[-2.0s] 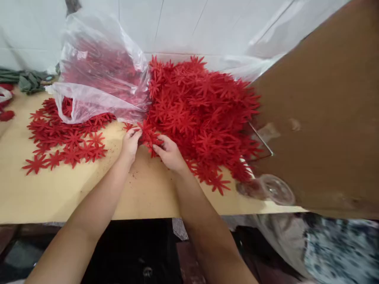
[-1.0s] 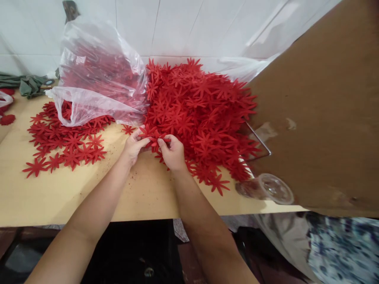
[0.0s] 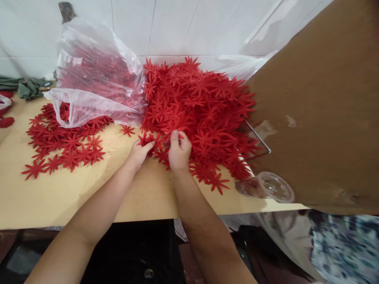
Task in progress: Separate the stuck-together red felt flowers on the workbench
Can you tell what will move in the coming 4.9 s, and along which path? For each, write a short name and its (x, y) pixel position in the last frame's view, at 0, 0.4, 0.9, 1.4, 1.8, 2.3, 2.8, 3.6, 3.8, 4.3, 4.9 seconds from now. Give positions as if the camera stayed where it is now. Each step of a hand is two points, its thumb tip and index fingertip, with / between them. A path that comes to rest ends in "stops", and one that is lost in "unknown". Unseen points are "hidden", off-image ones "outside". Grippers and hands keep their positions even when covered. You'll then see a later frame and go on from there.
red felt flower: hidden hidden hidden hidden (164, 135) (185, 129) hidden hidden hidden hidden hidden
left hand: (158, 141)/(155, 140) (157, 141)/(155, 143) (155, 140)/(154, 142) (154, 137)/(155, 139) (161, 143)/(157, 138) (156, 139)/(153, 141) (156, 138)/(153, 140) (145, 129)/(149, 132) (155, 136)/(154, 134) (155, 137)/(152, 137) (155, 134)/(154, 137)
right hand: (176, 131)/(168, 137) (175, 134)/(173, 135) (168, 135)/(175, 128) (156, 141)/(158, 139) (161, 136)/(156, 140) (180, 131)/(189, 121) (173, 131)/(180, 120) (159, 133)/(157, 140) (160, 134)/(158, 146) (163, 132)/(158, 132) (160, 131)/(158, 142)

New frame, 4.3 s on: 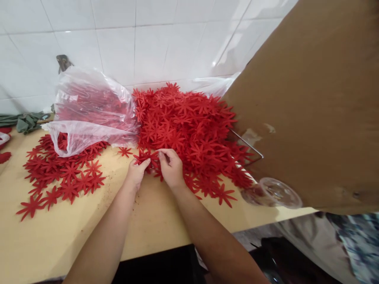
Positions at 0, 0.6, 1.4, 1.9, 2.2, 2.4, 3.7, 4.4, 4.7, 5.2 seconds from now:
red felt flower: hidden (156, 151) (181, 119) hidden hidden hidden hidden hidden hidden hidden
red felt flower: hidden hidden hidden hidden hidden hidden hidden hidden (153, 151) (170, 129)
left hand: (154, 158)/(151, 157) (153, 155)/(153, 156) (154, 156)/(151, 161) (142, 149)/(148, 155) (147, 151)/(148, 156) (149, 152)/(150, 151) (150, 156)/(147, 155) (147, 154)/(147, 154) (151, 156)/(148, 155) (147, 154)/(144, 153)
right hand: (160, 152)/(156, 151) (157, 151)/(157, 161) (173, 124)/(184, 110) (146, 154)/(146, 156) (156, 144)/(159, 152) (155, 145)/(156, 154) (171, 132)/(188, 115) (153, 151)/(154, 159) (151, 152)/(151, 160) (167, 134)/(175, 123)

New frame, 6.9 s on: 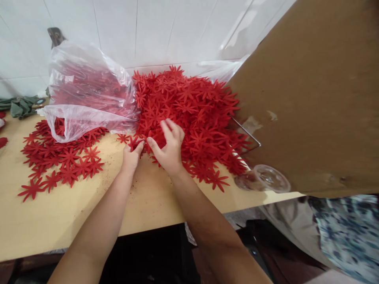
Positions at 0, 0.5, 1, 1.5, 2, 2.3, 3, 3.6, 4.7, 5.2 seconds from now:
stack of red felt flowers: (136, 144) (140, 143) (139, 144) (138, 143) (141, 144) (146, 145) (142, 144) (144, 146) (136, 142) (139, 145)
red felt flower: hidden (158, 136) (167, 128) hidden hidden hidden hidden hidden hidden hidden
left hand: (146, 141)/(144, 141) (150, 141)/(147, 140) (148, 142)/(144, 142) (146, 140)/(145, 139) (150, 142)/(147, 140) (155, 145)/(153, 141) (151, 142)/(148, 142) (155, 145)/(152, 142) (147, 140)/(143, 141) (150, 143)/(147, 143)
right hand: (148, 140)/(159, 124) (155, 136)/(156, 147) (169, 130)/(167, 143) (148, 142)/(148, 140) (152, 139)/(154, 146) (158, 136)/(159, 150) (149, 144)/(151, 137) (154, 141)/(156, 147) (157, 139)/(156, 134) (147, 144)/(149, 140)

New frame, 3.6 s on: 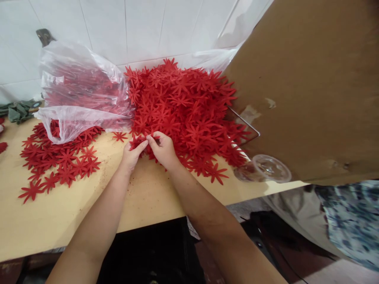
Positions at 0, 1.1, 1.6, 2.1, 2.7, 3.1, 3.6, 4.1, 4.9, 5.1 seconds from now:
stack of red felt flowers: (139, 143) (130, 140) (134, 142) (133, 143) (135, 144) (137, 144) (134, 141) (130, 143) (138, 138) (136, 143)
left hand: (148, 141)/(146, 138) (141, 137)/(138, 138) (144, 139)/(141, 140) (142, 139)/(142, 140) (145, 141)/(144, 141) (147, 142)/(146, 138) (139, 134)/(141, 137) (120, 132)/(141, 132) (143, 139)/(142, 136) (141, 134)/(142, 140)
right hand: (148, 137)/(150, 143) (150, 135)/(150, 130) (141, 140)/(143, 136) (143, 138)/(145, 143) (143, 138)/(142, 143) (144, 136)/(145, 143) (150, 131)/(151, 138) (136, 130)/(142, 114) (139, 136)/(139, 137) (149, 128)/(150, 131)

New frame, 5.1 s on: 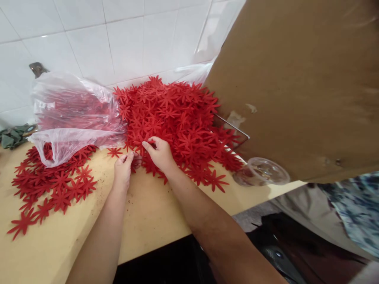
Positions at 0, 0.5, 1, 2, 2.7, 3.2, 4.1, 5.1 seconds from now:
left hand: (136, 151)/(137, 155) (136, 152)/(133, 153) (139, 152)/(135, 159) (142, 155)/(140, 151) (132, 156)/(132, 157) (136, 153)/(135, 155) (129, 151)/(127, 154) (140, 155)/(136, 151)
right hand: (142, 143)/(145, 146) (138, 147)/(139, 157) (143, 144)/(145, 135) (139, 149)/(141, 154) (146, 141)/(149, 148) (139, 147)/(142, 154) (142, 145)/(147, 146) (144, 142)/(145, 152)

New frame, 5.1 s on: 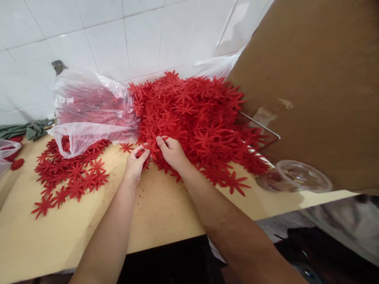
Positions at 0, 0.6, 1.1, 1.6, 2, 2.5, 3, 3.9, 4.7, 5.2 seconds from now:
stack of red felt flowers: (144, 155) (133, 153) (137, 155) (137, 155) (139, 156) (138, 154) (142, 150) (142, 156) stops
red felt flower: hidden hidden hidden hidden (150, 144) (164, 134) hidden hidden hidden hidden
left hand: (151, 149)/(147, 145) (138, 148)/(134, 149) (144, 148)/(140, 150) (145, 149)/(141, 149) (146, 149)/(144, 144) (146, 149)/(143, 146) (153, 152)/(144, 138) (149, 148)/(148, 144) (150, 153)/(146, 142) (145, 145)/(146, 144)
right hand: (155, 137)/(155, 147) (154, 144)/(153, 140) (149, 143)/(151, 134) (158, 137)/(163, 146) (155, 137)/(166, 146) (166, 130)/(168, 141) (145, 148)/(146, 152) (158, 138)/(161, 139) (142, 153)/(146, 149) (150, 146)/(150, 148)

